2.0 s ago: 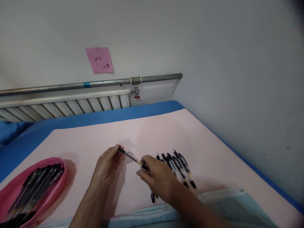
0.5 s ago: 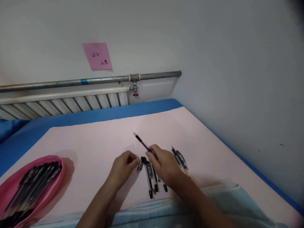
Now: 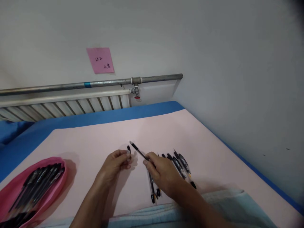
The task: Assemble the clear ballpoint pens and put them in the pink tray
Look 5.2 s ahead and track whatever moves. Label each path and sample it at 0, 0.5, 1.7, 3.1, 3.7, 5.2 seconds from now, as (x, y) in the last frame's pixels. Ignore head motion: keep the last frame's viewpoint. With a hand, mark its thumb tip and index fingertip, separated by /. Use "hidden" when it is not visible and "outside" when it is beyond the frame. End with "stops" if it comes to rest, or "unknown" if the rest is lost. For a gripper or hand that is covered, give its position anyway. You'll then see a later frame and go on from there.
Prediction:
clear ballpoint pen with black grip: (142, 154) (136, 163) (125, 161) (37, 195) hidden hidden
clear and black pen cap: (129, 153) (119, 147) (111, 146) hidden hidden hidden
clear pen barrel with black grip: (151, 184) (151, 184) (151, 184) (151, 184) (151, 184) (151, 155)
thin black ink refill: hidden hidden hidden hidden (153, 189) (143, 191)
left hand: (131, 155)/(130, 155) (119, 147)/(119, 144) (121, 150)/(120, 155) (43, 175)/(41, 179) (118, 164)/(115, 166) (150, 175)/(143, 179)
right hand: (146, 160)/(146, 163) (142, 170)/(143, 173) (139, 164)/(139, 167) (139, 166)/(140, 170) (153, 153)/(151, 156) (150, 158)/(151, 164)

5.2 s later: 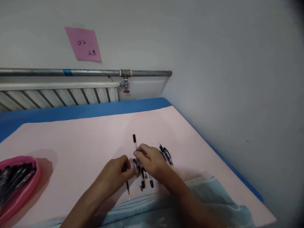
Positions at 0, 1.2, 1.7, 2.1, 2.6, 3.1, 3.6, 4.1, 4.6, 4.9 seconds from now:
clear pen barrel with black grip: (137, 149) (127, 162) stops
thin black ink refill: (128, 184) (98, 143) stops
left hand: (135, 169)/(129, 173) (103, 142)/(100, 142) (105, 143)/(103, 143) (105, 143)/(103, 143) (105, 143)/(104, 143) (105, 143)/(103, 144) (105, 143)/(103, 144) (109, 144)/(107, 147) stops
right hand: (136, 152)/(137, 158) (129, 166)/(131, 171) (129, 168)/(131, 172) (128, 168)/(131, 173) (129, 168)/(132, 173) (129, 167)/(133, 171) (129, 166)/(133, 170) (129, 165)/(133, 170) (129, 164)/(130, 171) (128, 166)/(130, 172)

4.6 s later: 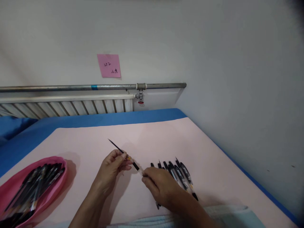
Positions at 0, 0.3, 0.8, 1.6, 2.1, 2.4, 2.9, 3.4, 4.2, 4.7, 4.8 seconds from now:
clear pen barrel with black grip: (142, 174) (142, 175) (141, 175) (155, 159) (156, 158) (156, 159) (155, 159) (154, 160) (148, 168) (145, 170) (145, 170)
small silver pen tip cone: hidden hidden hidden (157, 205) (157, 205) (157, 203) (157, 199) (154, 190) (136, 169) (127, 162) (127, 162)
left hand: (126, 153)/(125, 156) (125, 153)/(125, 156) (127, 154)/(126, 157) (147, 178)/(153, 180) (146, 182)/(148, 186) (158, 205)/(163, 211) (155, 200)/(156, 209) (156, 192)/(153, 204) (136, 170)/(136, 166) (126, 162)/(127, 158) (126, 162)/(128, 159)
right hand: (145, 177)/(146, 184) (144, 178)/(146, 185) (144, 179)/(145, 184) (155, 160)/(153, 163) (156, 161)/(154, 162) (156, 161)/(154, 162) (155, 162)/(153, 162) (155, 163)/(153, 164) (149, 172)/(146, 171) (148, 175)/(142, 171) (148, 175)/(142, 171)

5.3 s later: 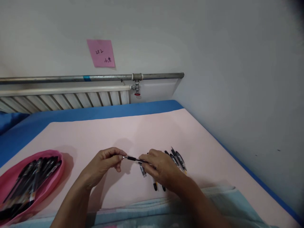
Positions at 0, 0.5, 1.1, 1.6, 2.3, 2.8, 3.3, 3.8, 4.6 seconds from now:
clear pen barrel with black grip: (141, 161) (139, 160) (137, 161) (137, 160) (137, 160) (137, 161) (138, 161) (141, 160) (146, 154)
clear and black pen cap: (143, 170) (143, 170) (143, 170) (143, 170) (143, 170) (143, 170) (143, 170) (143, 170) (125, 152)
small silver pen tip cone: (124, 157) (124, 151) (126, 150) (126, 149) (125, 149) (126, 150) (128, 152) (129, 151) (133, 144)
left hand: (122, 156)/(126, 154) (123, 148)/(124, 150) (125, 147)/(128, 149) (125, 147)/(127, 149) (125, 147)/(127, 150) (126, 147)/(127, 151) (128, 148)/(128, 153) (130, 149)/(130, 154) (129, 151)/(127, 154)
right hand: (145, 163)/(139, 162) (140, 163)/(132, 157) (139, 163)/(137, 164) (138, 162)/(138, 167) (138, 163)/(139, 167) (137, 165)/(137, 165) (138, 163)/(139, 167) (140, 161)/(142, 166) (144, 155)/(145, 161)

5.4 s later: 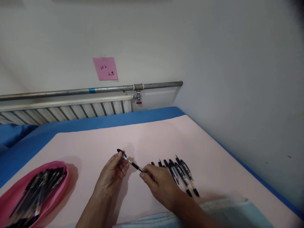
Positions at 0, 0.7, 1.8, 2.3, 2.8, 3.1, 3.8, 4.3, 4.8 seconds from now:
clear pen barrel with black grip: (143, 171) (140, 166) (37, 198) hidden hidden hidden hidden hidden hidden
clear and black pen cap: (123, 155) (129, 156) hidden hidden hidden hidden hidden hidden hidden
clear pen barrel with black grip: (158, 193) (158, 193) (158, 193) (158, 193) (160, 183) (151, 175) (166, 157) (152, 169) (151, 173)
thin black ink refill: hidden hidden hidden hidden hidden (158, 181) (151, 174) (130, 150) (128, 150)
left hand: (123, 154)/(123, 152) (138, 161)/(139, 164) (47, 182)/(44, 186) (124, 169)/(120, 174) (155, 170)/(151, 174) (150, 165)/(148, 171) (153, 178)/(152, 184) (131, 148)/(129, 151) (129, 148)/(128, 150)
right hand: (143, 172)/(144, 179) (143, 169)/(142, 173) (142, 171)/(141, 174) (164, 151)/(162, 153) (165, 154)/(161, 154) (158, 160)/(156, 161) (161, 159)/(158, 154) (151, 173)/(147, 170) (151, 176)/(147, 177)

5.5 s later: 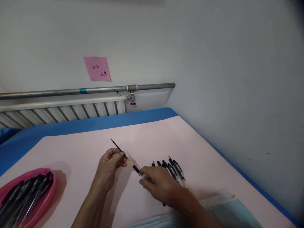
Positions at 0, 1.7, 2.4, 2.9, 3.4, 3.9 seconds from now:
clear pen barrel with black grip: (143, 176) (154, 164) (150, 166) (142, 176) stops
thin black ink refill: (122, 152) (145, 146) (140, 150) hidden hidden hidden
small silver pen tip cone: hidden (155, 188) (137, 166) (130, 156) (132, 159) (132, 158)
left hand: (125, 152)/(122, 153) (155, 188)/(156, 196) (136, 167)/(137, 164) (128, 154)/(128, 152) (132, 158)/(131, 153) (131, 155)/(132, 154)
right hand: (144, 180)/(143, 182) (149, 163)/(148, 165) (146, 168)/(147, 172) (140, 179)/(141, 183) (140, 178)/(142, 182) (137, 177)/(139, 182)

